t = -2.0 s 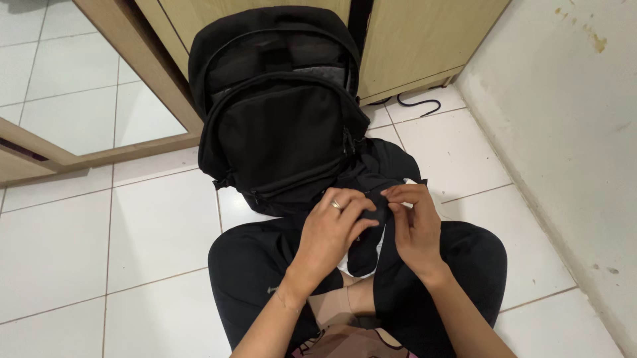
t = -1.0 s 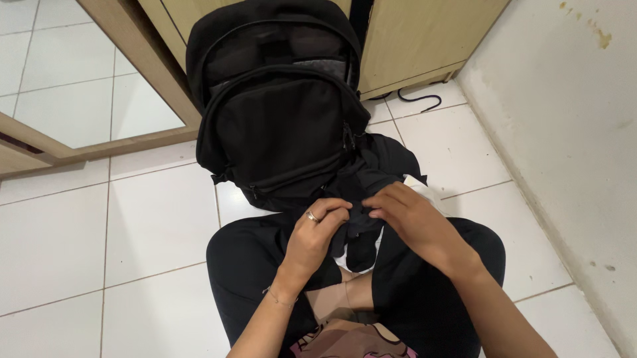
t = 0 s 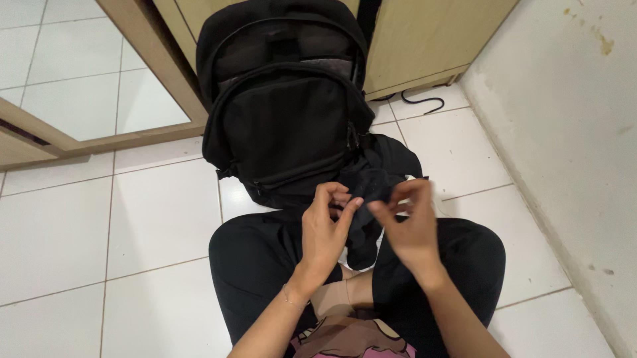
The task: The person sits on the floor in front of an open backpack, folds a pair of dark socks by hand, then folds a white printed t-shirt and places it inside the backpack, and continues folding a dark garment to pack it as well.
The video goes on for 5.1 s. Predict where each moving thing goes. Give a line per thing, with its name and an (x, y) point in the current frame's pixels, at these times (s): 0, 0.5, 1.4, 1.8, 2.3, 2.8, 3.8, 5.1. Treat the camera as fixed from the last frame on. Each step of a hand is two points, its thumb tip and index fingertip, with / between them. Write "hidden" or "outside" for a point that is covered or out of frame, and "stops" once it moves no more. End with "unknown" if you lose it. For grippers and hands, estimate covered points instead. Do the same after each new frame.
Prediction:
dark sock with white lettering: (368, 194) (363, 202) (386, 183) (374, 202) (351, 197) (317, 201) hidden hidden
dark sock with white lettering: (362, 246) (362, 246) (362, 246) (362, 246) (362, 246) (368, 229) (394, 186) (377, 202)
left hand: (359, 200)/(344, 192) (335, 198)/(334, 190) (338, 202)/(328, 191) (334, 248)/(336, 209) (306, 209)/(313, 198) (316, 189)/(317, 160) (366, 193)/(364, 169) (363, 203)/(358, 190)
right hand: (373, 202)/(397, 189) (392, 201)/(373, 194) (450, 150)/(454, 151) (437, 158)/(439, 152) (433, 161)/(430, 158) (363, 209)/(372, 189) (388, 187)/(391, 173) (389, 192)/(382, 182)

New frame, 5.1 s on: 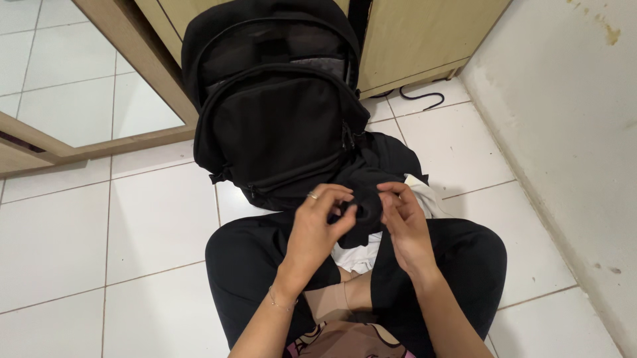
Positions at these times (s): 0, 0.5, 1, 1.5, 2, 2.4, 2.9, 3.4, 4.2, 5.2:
dark sock with white lettering: hidden (352, 227) (352, 227) (352, 227) (352, 227) (352, 227) (361, 211) (470, 179) (328, 202) (334, 204)
dark sock with white lettering: (362, 213) (363, 209) (361, 205) (324, 201) (302, 203) (308, 193) (311, 195) (357, 184) (366, 208) hidden
left hand: (356, 208)/(350, 195) (326, 190)/(320, 186) (319, 196)/(326, 200) (305, 177)/(293, 164) (229, 164)/(227, 158) (213, 168)/(214, 163) (292, 168)/(288, 153) (317, 153)/(308, 137) (336, 200)/(332, 180) (325, 204)/(311, 196)
right hand: (384, 196)/(377, 185) (375, 207)/(376, 205) (387, 194)/(378, 194) (341, 238)/(342, 220) (374, 209)/(373, 203) (395, 176)/(390, 177) (360, 241)/(359, 228) (483, 178)/(468, 164) (386, 194)/(389, 185) (378, 192)/(366, 192)

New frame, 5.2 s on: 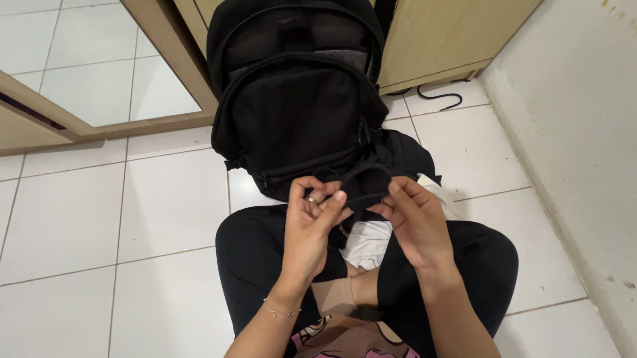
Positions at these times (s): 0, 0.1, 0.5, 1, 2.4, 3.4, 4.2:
dark sock with white lettering: (362, 194) (364, 194) (365, 195) (370, 205) (365, 206) (359, 200) (371, 215)
left hand: (341, 195)/(327, 186) (336, 193)/(323, 188) (325, 191)/(322, 177) (362, 220)/(349, 188) (367, 224)/(347, 189) (361, 215)/(344, 176) (341, 214)/(346, 188)
right hand: (394, 187)/(382, 186) (399, 183)/(387, 184) (406, 190)/(389, 179) (399, 197)/(397, 190) (368, 217)/(377, 202) (366, 219)/(373, 191) (406, 206)/(394, 189)

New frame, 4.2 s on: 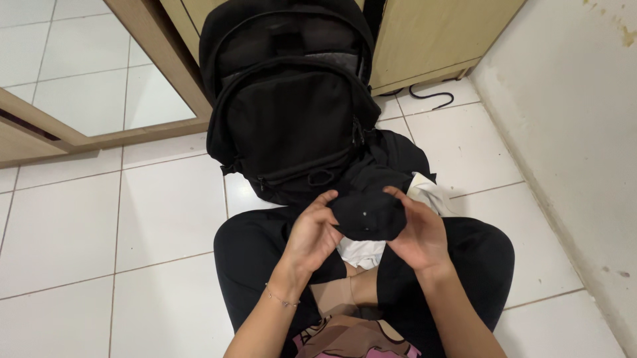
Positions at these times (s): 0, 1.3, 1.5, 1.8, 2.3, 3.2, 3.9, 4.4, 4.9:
dark sock with white lettering: (367, 214) (381, 211) (382, 211) (369, 213) (351, 203) (361, 189) (387, 196) (378, 199) (392, 197)
left hand: (338, 214)/(343, 189) (360, 217)/(355, 193) (361, 222)/(360, 203) (345, 234)/(350, 195) (360, 219)/(332, 182) (285, 188)/(253, 166) (381, 197)/(369, 183) (365, 198)/(357, 184) (365, 222)/(345, 215)
right hand: (402, 204)/(389, 188) (397, 201)/(396, 184) (401, 197)/(396, 180) (377, 190)/(369, 181) (371, 215)/(374, 205) (483, 183)/(469, 177) (408, 203)/(416, 185) (381, 216)/(388, 195) (443, 181)/(445, 171)

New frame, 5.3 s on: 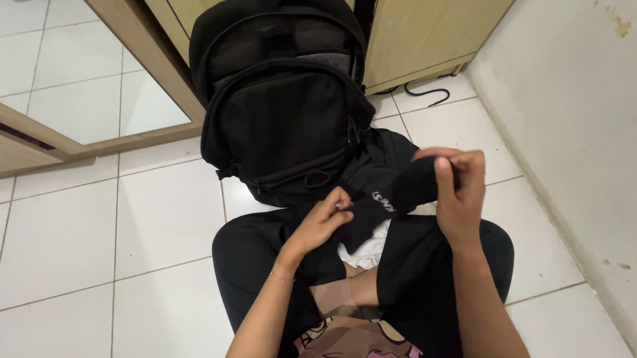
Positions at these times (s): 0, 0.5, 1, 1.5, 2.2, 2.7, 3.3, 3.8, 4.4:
dark sock with white lettering: (390, 200) (382, 208) (353, 190) (367, 192) (365, 202) (376, 183) (376, 174) (368, 200) (367, 190)
left hand: (354, 214)/(342, 209) (371, 212)/(373, 215) (337, 180)/(340, 183) (352, 193)/(358, 179) (367, 193)/(363, 186) (360, 233)/(357, 209) (307, 170)/(312, 165) (327, 186)/(329, 174) (316, 176)/(317, 168)
right hand: (437, 161)/(448, 164) (392, 145)/(403, 141) (377, 196)/(382, 200) (403, 175)/(390, 167) (382, 195)/(380, 186) (414, 143)/(420, 142) (455, 154)/(441, 151) (400, 200)/(415, 190) (408, 198)/(418, 185)

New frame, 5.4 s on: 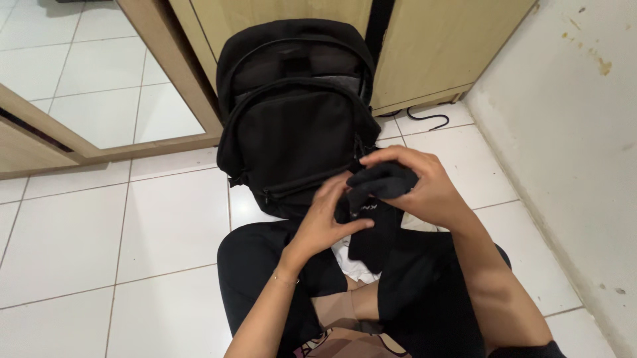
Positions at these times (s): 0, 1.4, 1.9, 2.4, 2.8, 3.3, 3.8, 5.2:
dark sock with white lettering: (376, 209) (354, 203) (368, 210) (380, 191) (386, 218) (381, 203) (386, 206) (363, 206)
dark sock with white lettering: (376, 219) (359, 211) (374, 216) (386, 196) (388, 226) (383, 211) (388, 211) (363, 212)
left hand: (371, 227)/(356, 180) (367, 202)/(339, 163) (364, 205)/(357, 172) (366, 207)/(367, 165) (372, 204)/(380, 178) (356, 208)/(385, 210) (370, 220)/(373, 188) (361, 219)/(356, 196)
right hand: (374, 195)/(369, 163) (378, 220)/(391, 209) (379, 205)/(373, 187) (387, 195)/(393, 163) (398, 203)/(393, 187) (386, 216)/(389, 155) (381, 212)/(391, 184) (393, 210)/(376, 191)

